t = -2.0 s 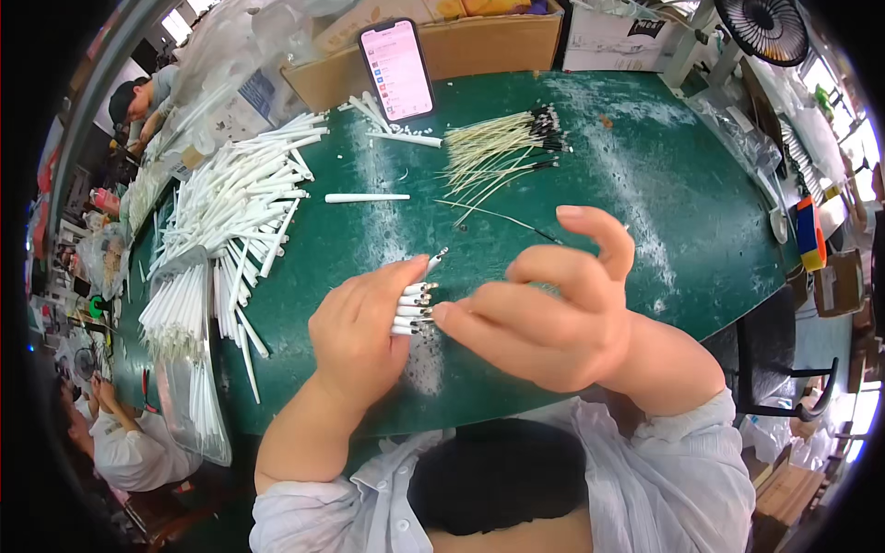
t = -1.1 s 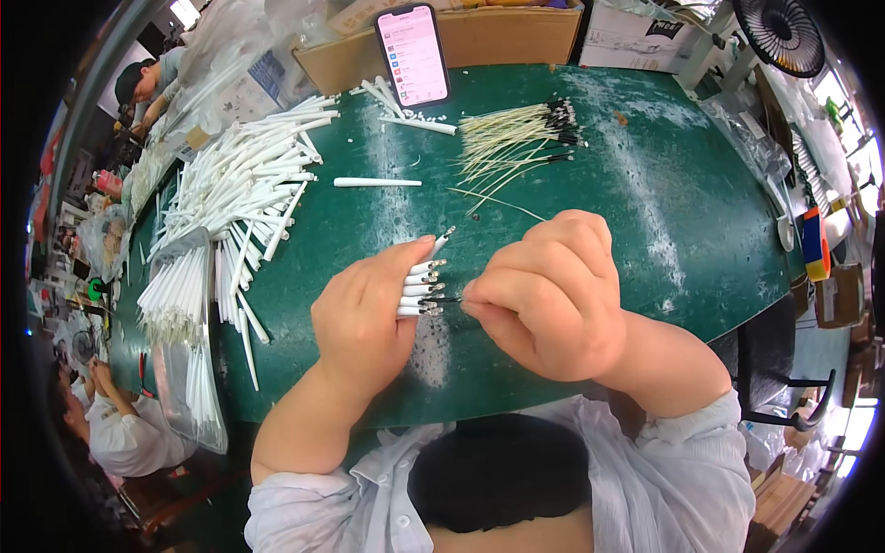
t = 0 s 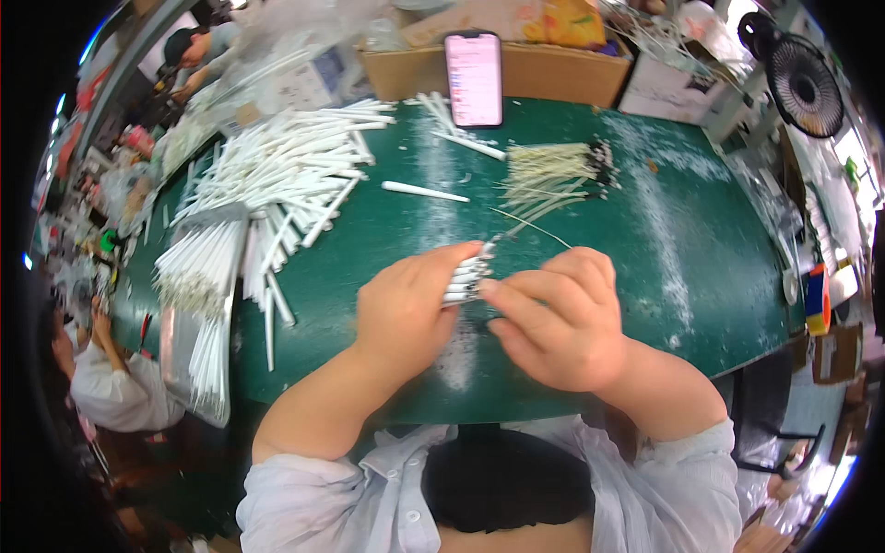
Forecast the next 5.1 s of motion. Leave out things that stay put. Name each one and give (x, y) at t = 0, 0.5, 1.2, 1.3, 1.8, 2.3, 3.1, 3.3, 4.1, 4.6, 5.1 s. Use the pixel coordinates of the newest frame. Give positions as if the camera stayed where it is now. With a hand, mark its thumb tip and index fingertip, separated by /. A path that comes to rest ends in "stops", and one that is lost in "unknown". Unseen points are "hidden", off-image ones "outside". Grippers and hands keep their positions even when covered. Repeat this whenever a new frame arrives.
bundle of white plastic tubes: (463, 278) (296, 208) (200, 313) (203, 313) hidden hidden hidden hidden hidden hidden hidden
bundle of white plastic tubes: hidden hidden hidden hidden hidden hidden (269, 202) (287, 197) (524, 279) (456, 254) (454, 266)
thin cream wire with black tip: (542, 229) (542, 229) (542, 229) (542, 229) (542, 229) (542, 229) (542, 229) (542, 229) (542, 229) (542, 229) (515, 220)
left hand: (456, 282)/(476, 248) (303, 234)/(294, 202) (210, 328)/(197, 314) (214, 328)/(199, 316) (177, 286)/(162, 267) (332, 172)/(318, 192) (283, 189)/(278, 195) (307, 177)/(291, 182) (506, 306)/(508, 272) (470, 252)/(482, 248) (479, 273)/(483, 242)
right hand: (509, 325)/(498, 292) (500, 322)/(486, 286) (491, 322)/(474, 293) (492, 322)/(475, 294) (477, 333)/(469, 310) (476, 344)/(471, 325) (485, 318)/(481, 298) (493, 310)/(489, 290) (533, 296)/(533, 254) (502, 299)/(492, 272) (526, 227)/(533, 218)

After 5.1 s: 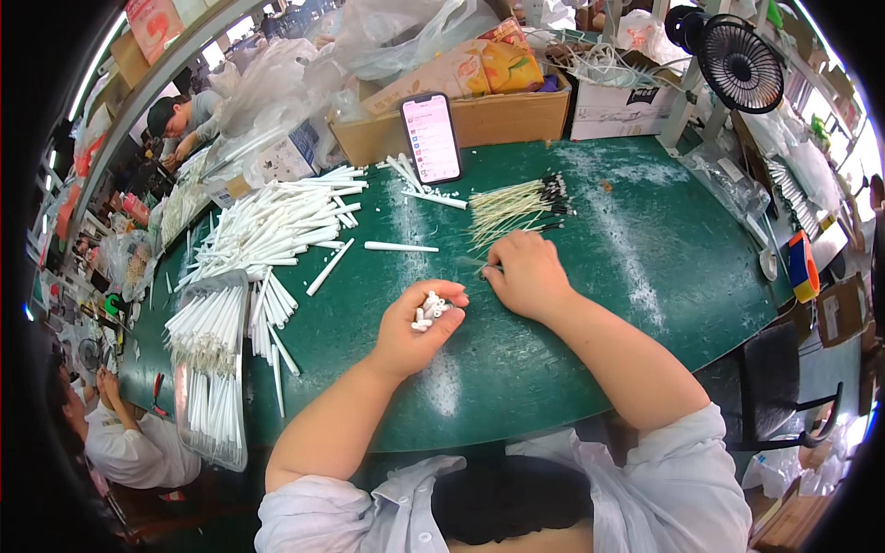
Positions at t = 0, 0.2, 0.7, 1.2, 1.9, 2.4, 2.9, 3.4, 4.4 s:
bundle of white plastic tubes: (430, 311) (420, 308) (441, 339) (448, 342) (436, 329) (447, 331) (444, 331) (441, 329) (444, 338)
thin cream wire with black tip: (480, 263) (477, 288) (516, 290) (520, 295) (505, 288) (472, 305) (467, 308) (465, 306) (463, 314)
left hand: (453, 314)/(453, 287) (448, 311)/(448, 288) (456, 341)/(470, 312) (454, 339)/(465, 318) (436, 327)/(445, 307) (437, 336)/(455, 308) stops
right hand: (493, 267)/(499, 257) (490, 283)/(493, 277) (504, 312)/(493, 303) (498, 322)/(484, 314) (506, 279)/(524, 216) (497, 303)/(488, 290) (487, 313)/(486, 302) (481, 309)/(486, 295) (478, 321)/(475, 308)

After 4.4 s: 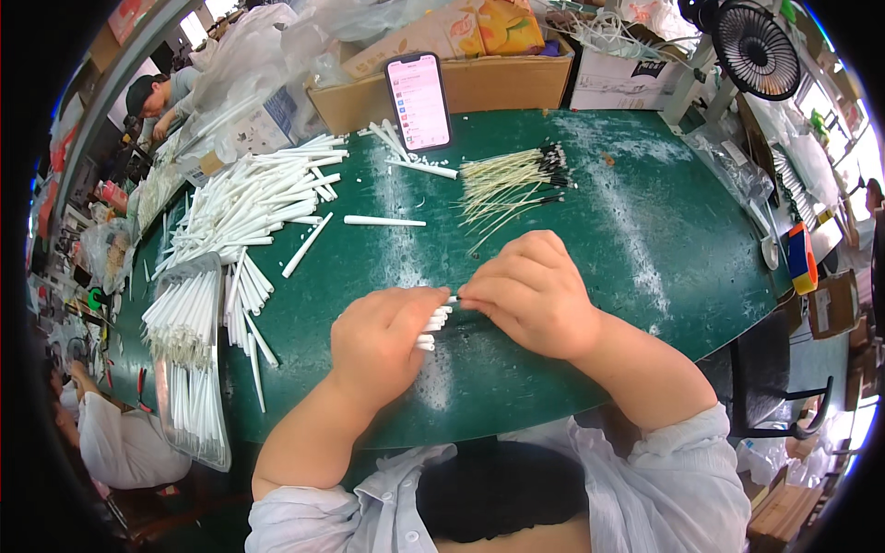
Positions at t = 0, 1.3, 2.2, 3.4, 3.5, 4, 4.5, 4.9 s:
bundle of white plastic tubes: (433, 324) (410, 301) (423, 323) (432, 321) (432, 318) (412, 298) (415, 309) (414, 308)
thin cream wire with black tip: hidden (486, 265) (458, 301) (454, 301) (450, 300) hidden hidden hidden
thin cream wire with black tip: hidden hidden (472, 265) (472, 265) (472, 265) (460, 273) (503, 282) (504, 279)
left hand: (420, 317)/(441, 294) (399, 296)/(416, 274) (423, 312)/(432, 294) (416, 323)/(438, 293) (418, 324)/(438, 294) (407, 295)/(417, 276) (418, 305)/(428, 282) (417, 303)/(424, 281)
right hand: (471, 305)/(468, 291) (497, 249)/(501, 245) (479, 306)/(474, 295) (475, 306)/(471, 295) (475, 311)/(465, 299) (469, 280)/(469, 272) (478, 308)/(458, 291) (476, 304)/(464, 288)

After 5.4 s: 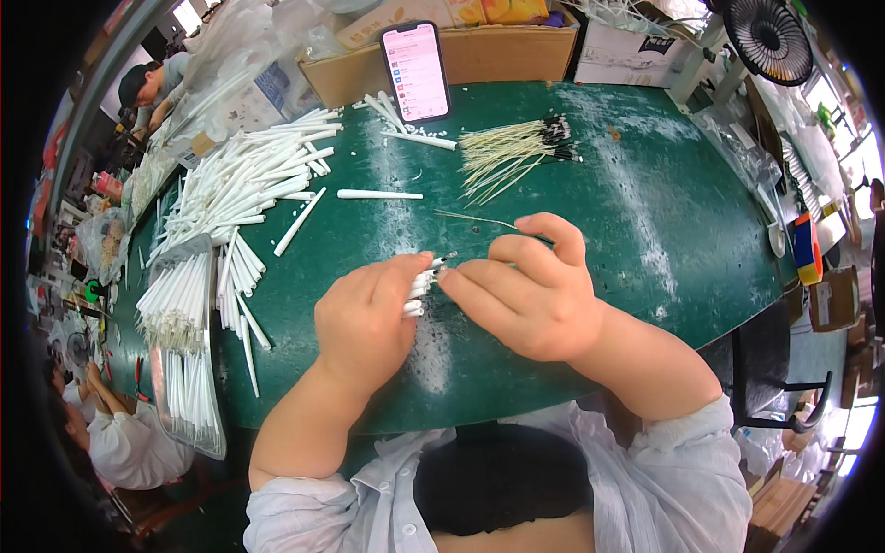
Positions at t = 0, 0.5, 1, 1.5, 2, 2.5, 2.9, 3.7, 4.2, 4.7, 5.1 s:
bundle of white plastic tubes: (419, 289) (403, 273) (415, 284) (417, 284) (419, 285) (421, 289) (422, 288) (432, 292) (419, 284) (425, 289) (427, 294)
thin cream wire with black tip: (445, 275) (474, 223) (475, 313) (456, 266) (455, 271) (452, 277) (449, 281) (451, 279) (456, 274) (452, 274) (445, 287)
right hand: (479, 294)/(456, 273) (499, 237)/(513, 158) (487, 285)/(459, 246) (485, 283)/(466, 259) (484, 282)/(471, 258) (490, 303)/(449, 264) (485, 292)/(462, 262) (480, 302)/(470, 286) (474, 287)/(473, 267) (471, 281)/(474, 272) (455, 295)/(455, 286)

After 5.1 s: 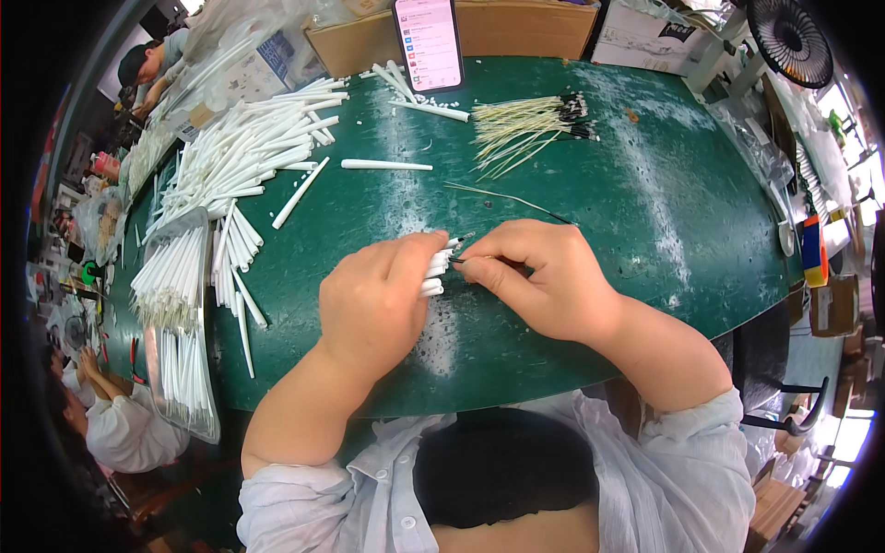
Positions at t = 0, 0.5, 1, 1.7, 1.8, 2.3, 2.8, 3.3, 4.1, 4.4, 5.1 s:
bundle of white plastic tubes: (436, 270) (432, 259) (424, 251) (419, 261) (421, 263) (421, 264) (420, 260) (428, 267) (421, 257) (414, 258) (415, 264)
thin cream wire with black tip: (510, 198) (509, 196) (462, 216) (475, 242) (475, 242) (474, 245) (505, 211) (459, 253) hidden hidden hidden
thin cream wire with black tip: hidden hidden hidden hidden hidden hidden hidden hidden (499, 204) (516, 244) (468, 260)
left hand: (419, 269)/(439, 239) (407, 264)/(434, 230) (408, 252)/(429, 225) (412, 264)/(431, 227) (412, 264)/(432, 227) (412, 264)/(433, 230) (419, 264)/(438, 231) (417, 269)/(440, 236) (408, 254)/(429, 229) (407, 251)/(420, 229) (414, 263)/(432, 227)
right hand: (467, 271)/(467, 262) (490, 207)/(505, 199) (475, 211)/(482, 203) (509, 254)/(495, 234) (509, 258)/(495, 234) (507, 262)/(494, 236) (516, 251)/(525, 154) (483, 260)/(486, 245) (529, 187)/(527, 182) (542, 227)/(542, 220) (493, 266)/(486, 251)

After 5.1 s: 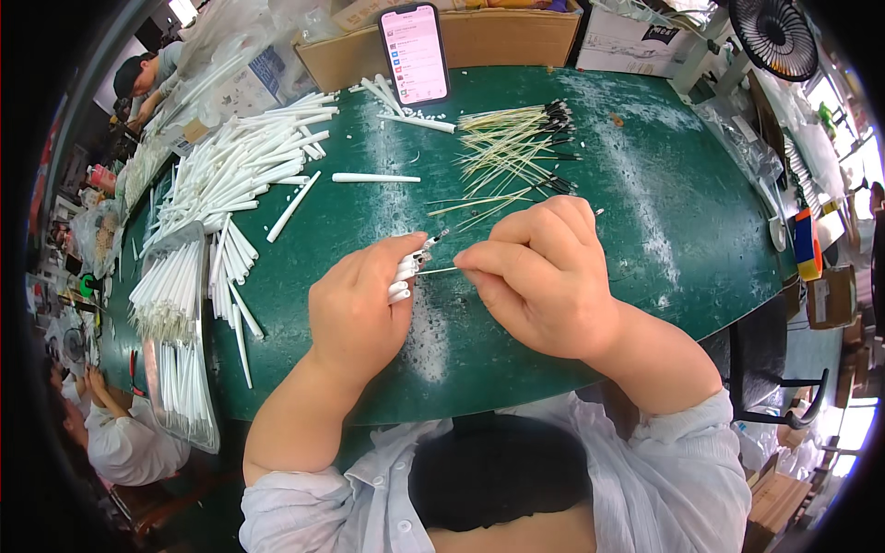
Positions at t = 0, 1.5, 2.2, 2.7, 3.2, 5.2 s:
bundle of white plastic tubes: (404, 274) (310, 233) (348, 218) (398, 258) (326, 239) hidden
left hand: (403, 273)/(419, 238) (275, 180)/(294, 168) (370, 214)/(368, 191) (408, 254)/(400, 233) (353, 229)/(349, 205) unknown
right hand: (478, 274)/(470, 260) (447, 318)/(442, 308) (457, 322)/(446, 311) (505, 222)/(503, 207) (691, 268)/(708, 256) (545, 363)/(544, 365)

